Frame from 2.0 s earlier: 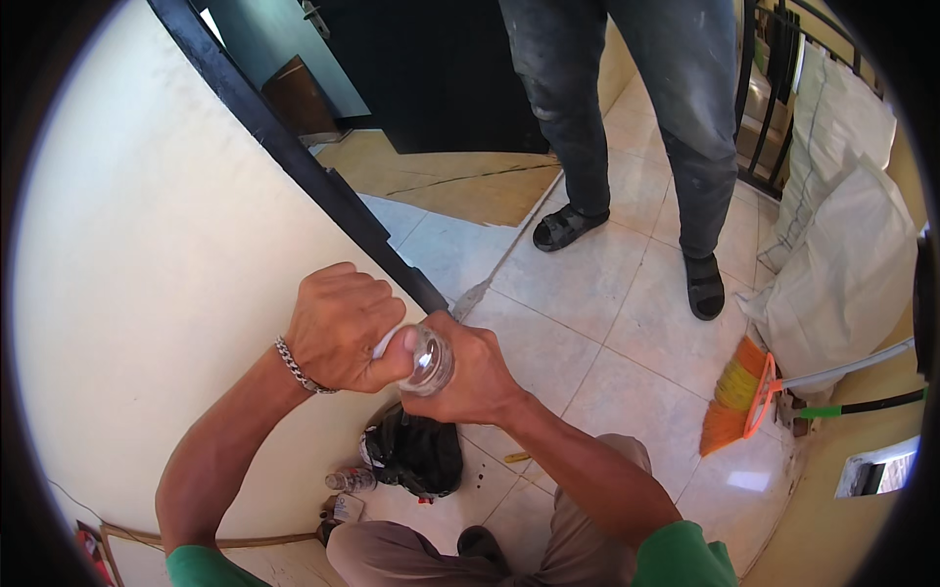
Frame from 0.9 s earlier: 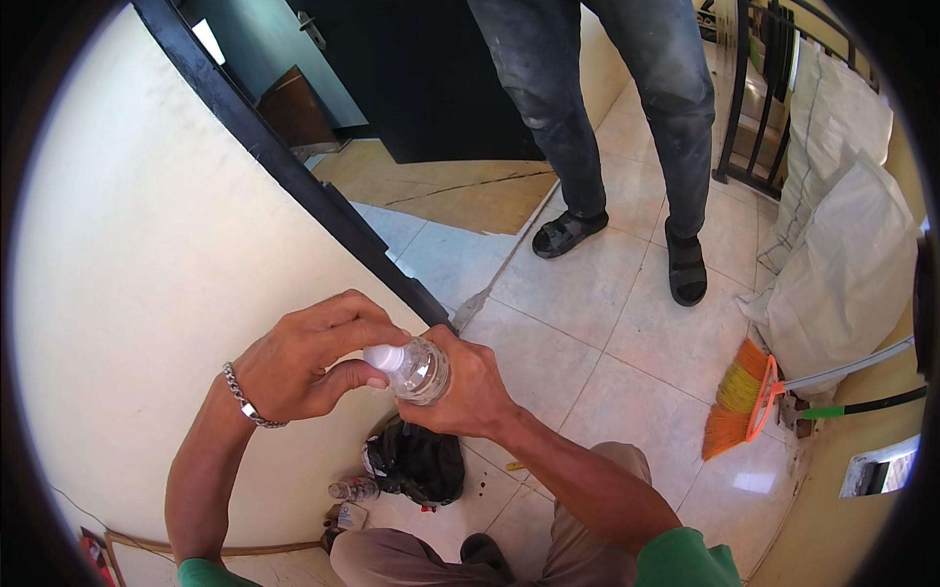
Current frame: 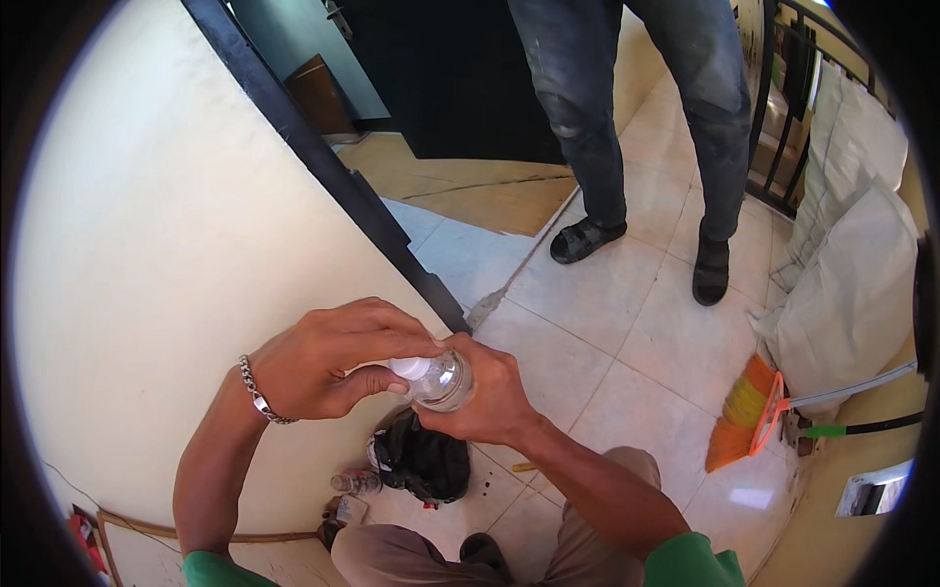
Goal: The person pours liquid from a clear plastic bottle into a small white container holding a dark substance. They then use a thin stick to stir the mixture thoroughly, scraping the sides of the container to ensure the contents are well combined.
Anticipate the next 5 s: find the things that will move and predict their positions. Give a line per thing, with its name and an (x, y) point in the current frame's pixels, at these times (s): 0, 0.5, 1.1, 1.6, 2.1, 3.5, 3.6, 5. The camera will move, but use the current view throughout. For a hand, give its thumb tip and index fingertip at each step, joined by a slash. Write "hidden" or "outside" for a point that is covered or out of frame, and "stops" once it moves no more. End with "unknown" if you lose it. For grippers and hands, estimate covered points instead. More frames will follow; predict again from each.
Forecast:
clear plastic bottle: (442, 380) (447, 386) (443, 387) (439, 394) (438, 391) (436, 401) (437, 400) (494, 532)
white bottle cap: (410, 365) (413, 375) (406, 375) (398, 382) (390, 373) hidden hidden hidden
left hand: (397, 386)/(436, 350) (396, 392)/(447, 359) (392, 397)/(424, 358) (400, 408)/(418, 362) (411, 404)/(396, 358) (325, 361)/(338, 373) (319, 359)/(334, 374) (496, 506)/(482, 504)
right hand: (422, 405)/(437, 357) (423, 408)/(436, 359) (419, 413)/(432, 361) (415, 417)/(429, 368) (416, 419)/(431, 367) (415, 432)/(426, 377) (416, 432)/(427, 377) (485, 543)/(470, 499)

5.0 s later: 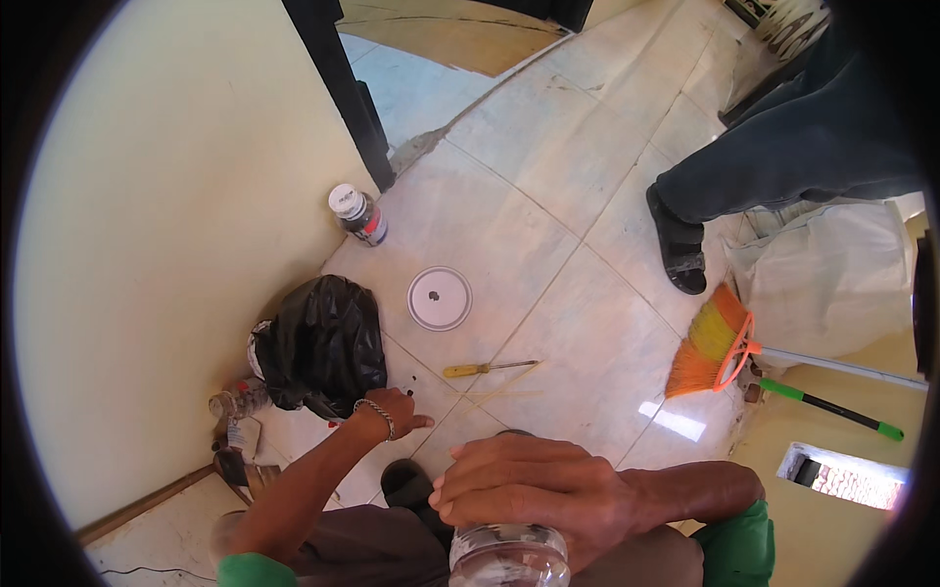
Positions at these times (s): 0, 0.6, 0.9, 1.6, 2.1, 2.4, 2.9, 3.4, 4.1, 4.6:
clear plastic bottle: (508, 559) (531, 318) (475, 228) (412, 234) (409, 235) (407, 236) (416, 234) (460, 238) (462, 241) (503, 275)
round container lid, white with dark-stained underside: (439, 298) (439, 298) (439, 298) (442, 293) (440, 295) (429, 290) (394, 354) (410, 357) stops
left hand: (419, 421)/(400, 418) (390, 372)/(381, 361) (452, 334)/(412, 278) (452, 332)/(426, 275) (447, 330)/(424, 276) (438, 323)/(410, 268) (353, 359)/(396, 338) (373, 358)/(401, 350) (392, 380)/(371, 385) (296, 479)/(321, 465)
right hand: (484, 569)/(452, 505) (501, 347)/(509, 289) (453, 254)/(465, 215) (397, 259)/(404, 222) (401, 264)/(407, 218) (401, 264)/(406, 218) (406, 261)/(411, 220) (443, 261)/(453, 223) (447, 265)/(457, 226) (490, 298)/(496, 253)

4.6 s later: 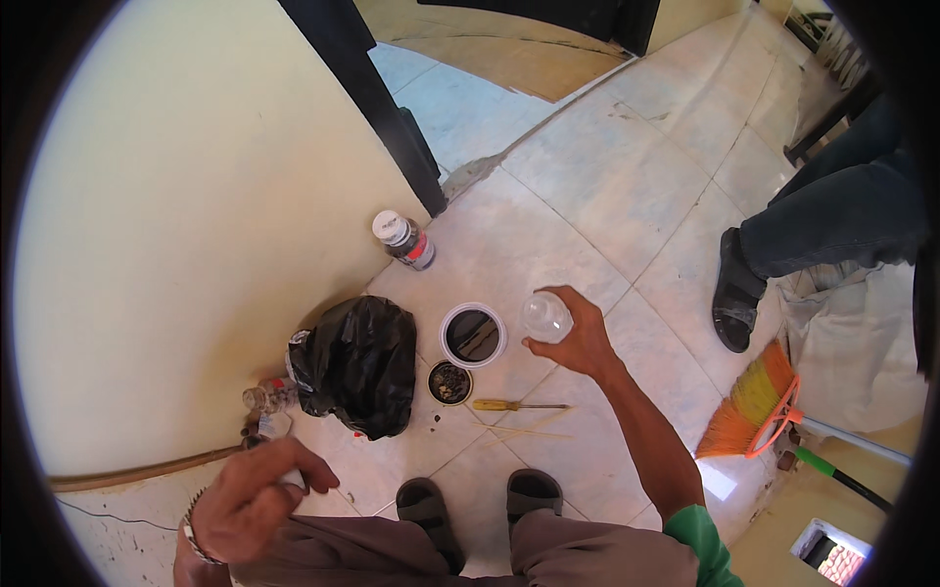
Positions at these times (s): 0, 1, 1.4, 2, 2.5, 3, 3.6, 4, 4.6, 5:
clear plastic bottle: (545, 317) (546, 349) (548, 350) (536, 347) (530, 345) (533, 346) (536, 348) (537, 347) (537, 347) (503, 328)
white bottle cap: (292, 481) (252, 332) (252, 335) (244, 343) (244, 344) (247, 343) (248, 343) (248, 344) (252, 347) (356, 330)
left hand: (294, 488)/(320, 481) (214, 323)/(253, 295) (229, 337)/(255, 298) (222, 343)/(246, 306) (222, 345)/(246, 309) (223, 344)/(251, 308) (225, 343)/(252, 307) (224, 341)/(253, 305) (230, 348)/(257, 311) (357, 342)/(364, 309)
right hand: (529, 339)/(540, 294) (530, 371)/(540, 327) (530, 371)/(540, 326) (532, 368)/(534, 326) (540, 366)/(539, 329) (548, 369)/(548, 332) (552, 370)/(552, 335) (554, 370)/(553, 331) (547, 368)/(547, 329) (498, 353)/(505, 305)

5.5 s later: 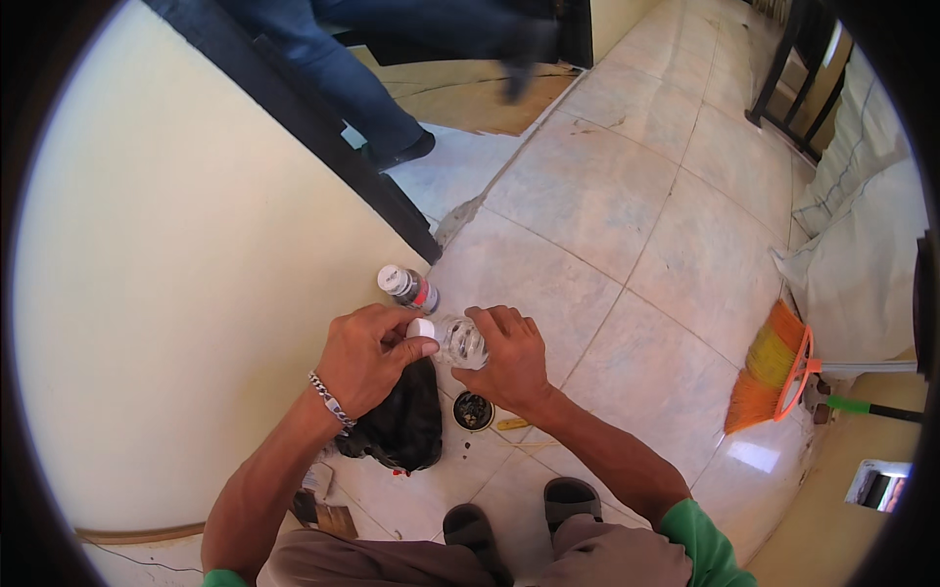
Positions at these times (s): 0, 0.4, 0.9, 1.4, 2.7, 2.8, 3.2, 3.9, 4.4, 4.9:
clear plastic bottle: (461, 340) (470, 378) (442, 366) (443, 392) (427, 341) (426, 351) (426, 337) (437, 337) (434, 347) (442, 333)
white bottle cap: (421, 332) (436, 374) hidden hidden hidden (397, 335) (400, 331) (405, 323) (404, 337) (413, 319)
left hand: (422, 351)/(417, 320) (428, 394)/(441, 348) (418, 334)/(412, 324) (426, 368)/(428, 348) (405, 310)/(370, 330) (415, 331)/(375, 337) (409, 297)/(383, 325) (403, 343)/(416, 302) (408, 340)/(403, 314) (405, 297)/(408, 295)
right hand: (463, 362)/(469, 314) (476, 407)/(460, 365) (438, 399)/(443, 344) (450, 439)/(433, 386) (417, 372)/(430, 313) (424, 385)/(427, 328) (423, 363)/(436, 311) (432, 362)/(443, 296) (428, 375)/(441, 314) (433, 359)/(452, 310)

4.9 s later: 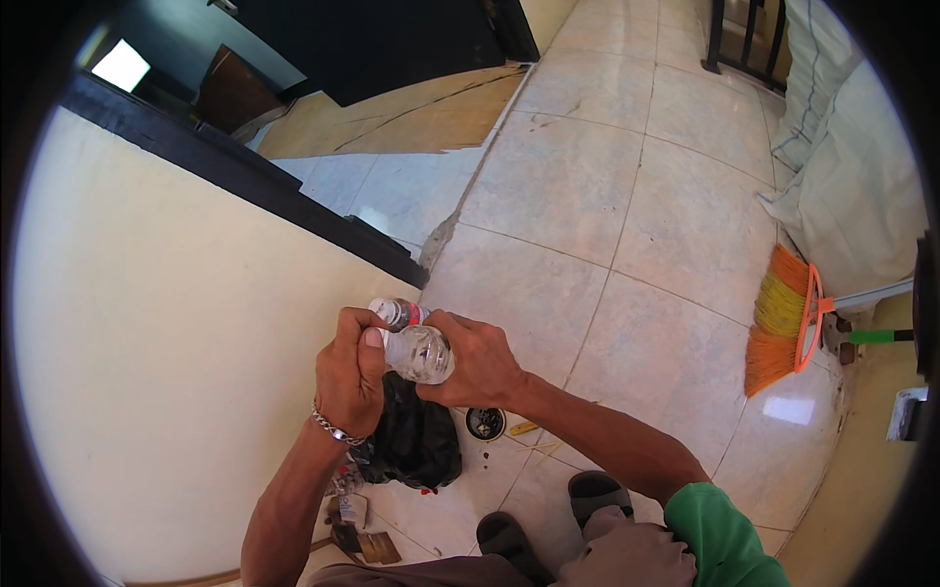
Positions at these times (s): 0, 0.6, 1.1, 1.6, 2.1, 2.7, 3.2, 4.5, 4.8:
clear plastic bottle: (423, 354) (427, 356) (426, 356) (426, 358) (422, 357) (426, 356) (428, 359) (457, 305) (453, 307)
white bottle cap: (385, 346) (387, 350) (391, 350) (395, 354) (388, 351) (391, 349) (394, 352) (405, 362) (421, 298)
left hand: (371, 328)/(378, 325) (379, 337)/(379, 335) (387, 337)/(382, 338) (379, 333)/(381, 338) (366, 331)/(373, 339) (368, 325)/(374, 340) (373, 324)/(384, 338) (417, 372)/(408, 355) (430, 299)/(419, 301)
right hand: (420, 379)/(426, 330) (425, 378)/(431, 330) (427, 376)/(432, 330) (428, 378)/(432, 332) (423, 374)/(433, 329) (428, 372)/(439, 329) (431, 375)/(439, 331) (455, 329)/(454, 298) (458, 327)/(455, 294)

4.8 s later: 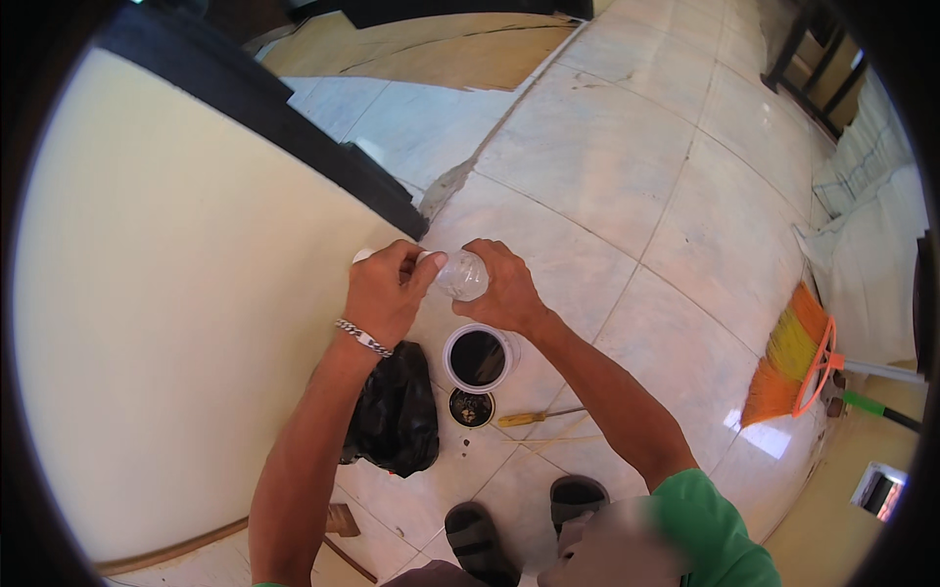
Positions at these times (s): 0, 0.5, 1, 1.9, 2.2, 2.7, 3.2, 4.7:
clear plastic bottle: (461, 274) (473, 284) (483, 289) (405, 302) (384, 311) stops
white bottle cap: (427, 261) (452, 275) (422, 282) (370, 294) (347, 310) stops
thin wooden sticks: (555, 437) (555, 437) (555, 437) (555, 437) (555, 437) (555, 437) (562, 422) (552, 275)
left hand: (436, 262)/(420, 261) (451, 257)/(441, 239) (466, 244)/(416, 281) (396, 292)/(362, 285) (358, 309)/(339, 300) (359, 313)/(347, 297) (457, 404)/(454, 371) (245, 400)/(245, 365)
right hand: (459, 297)/(464, 258) (476, 314)/(491, 265) (477, 320)/(499, 273) (415, 341)/(404, 263) (526, 341)/(529, 285) (568, 441)/(560, 431) (564, 444)/(564, 441) (549, 278)/(554, 275)

